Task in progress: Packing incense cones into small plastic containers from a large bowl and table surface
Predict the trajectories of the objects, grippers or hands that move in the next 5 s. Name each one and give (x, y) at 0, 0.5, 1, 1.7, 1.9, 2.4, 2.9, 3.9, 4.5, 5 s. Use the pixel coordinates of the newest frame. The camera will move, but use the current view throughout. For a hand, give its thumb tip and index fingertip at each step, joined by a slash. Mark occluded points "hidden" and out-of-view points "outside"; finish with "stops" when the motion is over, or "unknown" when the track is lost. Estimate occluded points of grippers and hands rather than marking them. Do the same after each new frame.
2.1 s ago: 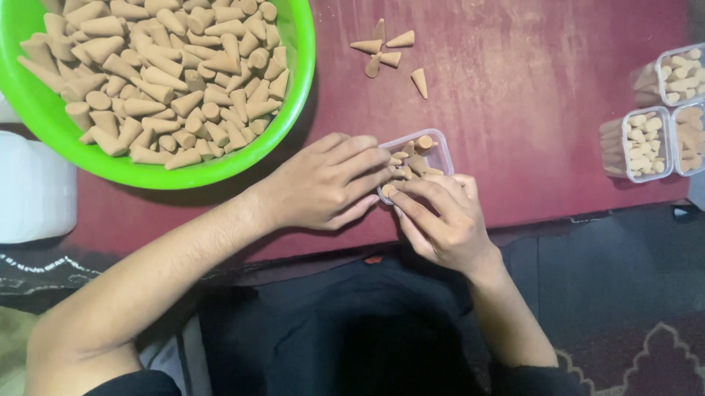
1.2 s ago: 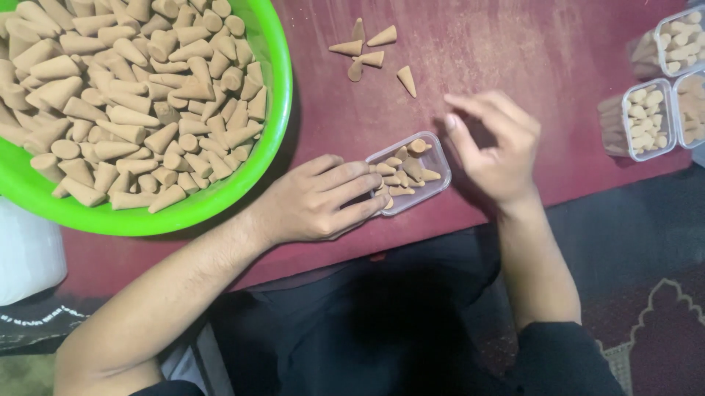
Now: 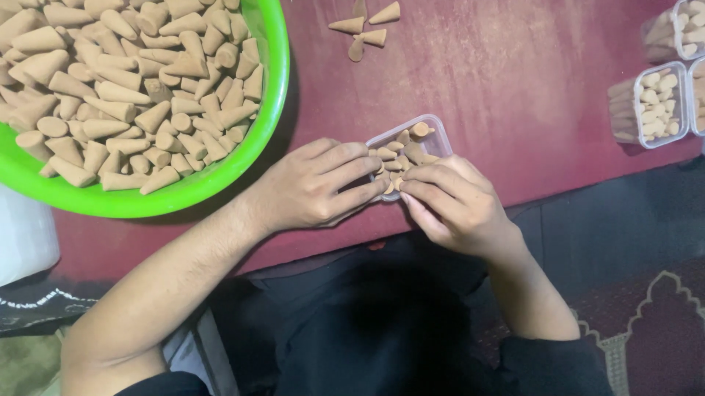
tan incense cone: (373, 37) (373, 37) (373, 37) (379, 65) (384, 63) (441, 139) (419, 181) (407, 183) stops
tan incense cone: (386, 13) (386, 13) (386, 13) (389, 44) (395, 50) (412, 65) (412, 65) (412, 65) (412, 65) (438, 74)
left hand: (378, 192)/(381, 182) (386, 206)/(392, 185) (381, 196)/(389, 183) (377, 184)/(381, 183) (375, 182)/(382, 183) (376, 180)/(382, 183) (378, 192)/(384, 184) (387, 195)/(395, 186) (381, 192)/(394, 185) (381, 186)/(395, 184)
right hand: (404, 192)/(400, 189) (404, 197)/(398, 190) (422, 153)/(415, 146) (383, 67)/(386, 57) (394, 73)/(400, 63) (454, 141)/(452, 125) (426, 192)/(422, 180) (416, 196)/(410, 188) (453, 110)/(453, 100) (441, 82)/(440, 71)

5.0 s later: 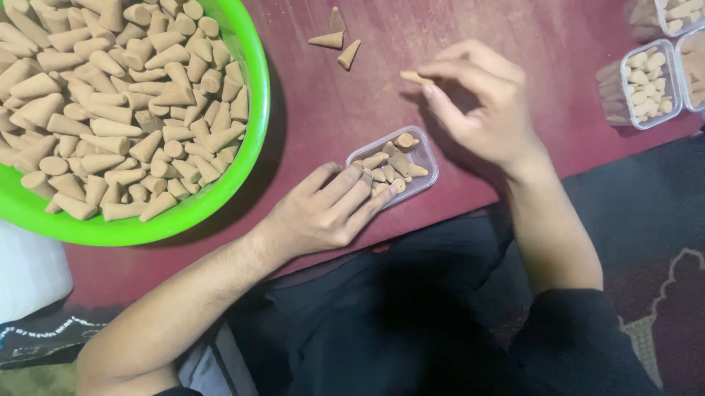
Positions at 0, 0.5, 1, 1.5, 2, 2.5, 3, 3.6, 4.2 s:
tan incense cone: (416, 78) (423, 179) (415, 180) stops
tan incense cone: (348, 54) (348, 54) (348, 54) (348, 54) (355, 65) (424, 164) (422, 166) stops
tan incense cone: (327, 41) (327, 41) (327, 41) (327, 41) (327, 41) (327, 41) (327, 41) (327, 41) (368, 84)
right hand: (421, 86)/(418, 75) (428, 185)/(426, 182) (415, 192)/(412, 184) (396, 101)/(390, 86) (354, 70)/(357, 61) (432, 163)/(428, 151) (426, 174)/(427, 169) (346, 77)/(331, 11) (360, 84)/(369, 81)

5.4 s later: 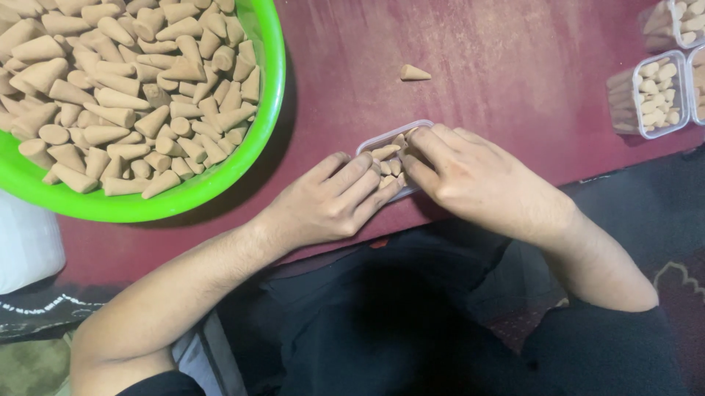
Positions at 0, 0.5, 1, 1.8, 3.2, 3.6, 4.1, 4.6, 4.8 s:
tan incense cone: hidden hidden (458, 140) (378, 168) hidden hidden hidden hidden hidden
tan incense cone: (415, 73) (415, 73) (415, 73) (415, 73) (408, 77) (398, 142) (397, 146) (400, 134) (399, 135)
left hand: (382, 183)/(396, 177) (384, 184)/(394, 180) (382, 183)/(395, 180) (388, 195)/(380, 183) (376, 182)/(391, 178) (379, 182)/(397, 168) (383, 184)/(394, 171) (383, 185)/(386, 176) (389, 176)/(392, 167)
right hand: (421, 160)/(417, 158) (422, 154)/(411, 147) (448, 162)/(441, 140) (385, 176)/(380, 170) (409, 82)/(407, 71) (401, 147)/(410, 141) (397, 153)/(406, 154) (404, 141)/(416, 146) (399, 141)/(412, 144)

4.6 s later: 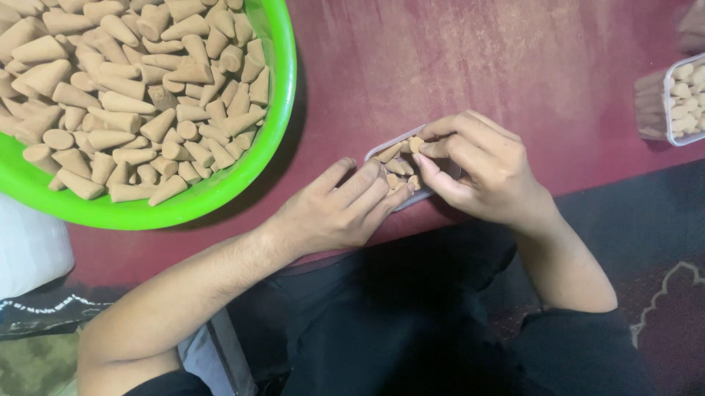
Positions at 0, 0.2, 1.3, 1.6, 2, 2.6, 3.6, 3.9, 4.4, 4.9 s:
tan incense cone: (414, 145) (413, 146) (412, 155) (403, 157) (400, 158) (394, 152) hidden hidden hidden hidden
tan incense cone: hidden hidden hidden hidden hidden hidden hidden hidden (385, 162) (487, 167)
left hand: (394, 196)/(397, 185) (400, 187)/(403, 176) (392, 202)/(399, 184) (392, 202)/(400, 185) (391, 204)/(400, 185) (401, 221)/(401, 182) (364, 168)/(362, 159) (364, 169)/(362, 163) (365, 169)/(362, 163) (397, 206)/(404, 158)
right hand: (417, 150)/(430, 155) (412, 150)/(425, 154) (415, 158)/(419, 158) (413, 158)/(418, 158) (407, 160)/(409, 159) (403, 158)/(403, 161) (394, 156)/(392, 156) (382, 164)/(392, 164) (392, 167)/(389, 153) (482, 170)/(496, 157)

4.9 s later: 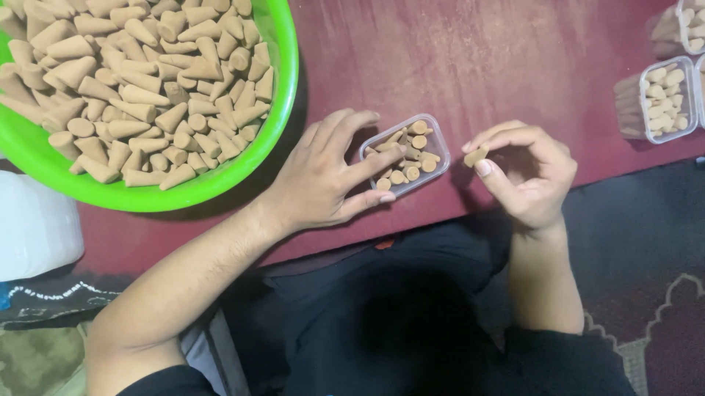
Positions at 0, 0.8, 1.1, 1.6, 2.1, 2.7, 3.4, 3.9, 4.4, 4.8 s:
tan incense cone: (476, 156) (402, 153) (386, 155) (386, 156) (380, 158) stops
left hand: (393, 192)/(398, 148) (393, 205)/(375, 151) (393, 203)/(371, 150) (390, 197)/(377, 141) (359, 164)/(356, 109) (352, 156)/(349, 100) (351, 155)/(348, 99) (351, 151)/(347, 97) (353, 151)/(349, 101) (346, 143)/(346, 106)
right hand: (472, 161)/(485, 149) (404, 158)/(402, 153) (389, 159)/(384, 157) (397, 169)/(390, 158) (422, 3)/outside outside outside outside outside outside

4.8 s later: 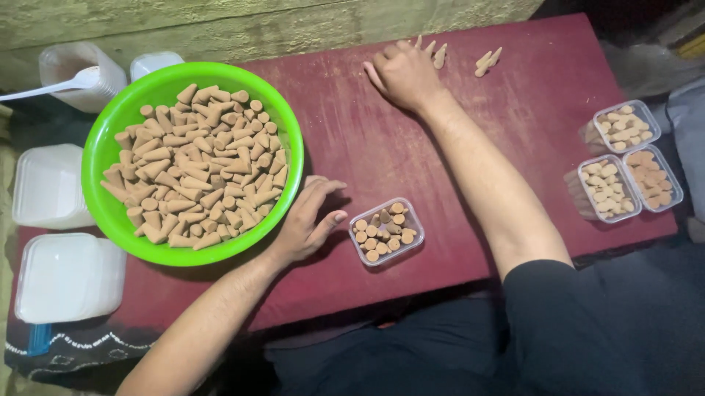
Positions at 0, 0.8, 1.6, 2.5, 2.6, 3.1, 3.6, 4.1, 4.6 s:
tan incense cone: hidden (382, 167) (383, 173) (359, 170) stops
tan incense cone: hidden (403, 172) (419, 131) (380, 217) stops
tan incense cone: hidden (415, 155) (415, 155) (415, 155) (415, 155) (415, 155) (411, 158) (415, 172) (397, 209)
left hand: (342, 214)/(344, 189) (389, 171)/(390, 157) (385, 180)/(390, 167) (358, 170)/(363, 167) (358, 169)/(363, 167) (359, 169)/(364, 169) (360, 172)/(361, 168) stops
right hand: (364, 66)/(382, 70) (403, 136)/(407, 147) (423, 116)/(426, 117) (378, 223)/(380, 221) (378, 223)/(379, 223) (383, 223)/(374, 221) (414, 160)/(406, 149) (411, 177)/(404, 170) (398, 209)/(394, 205)

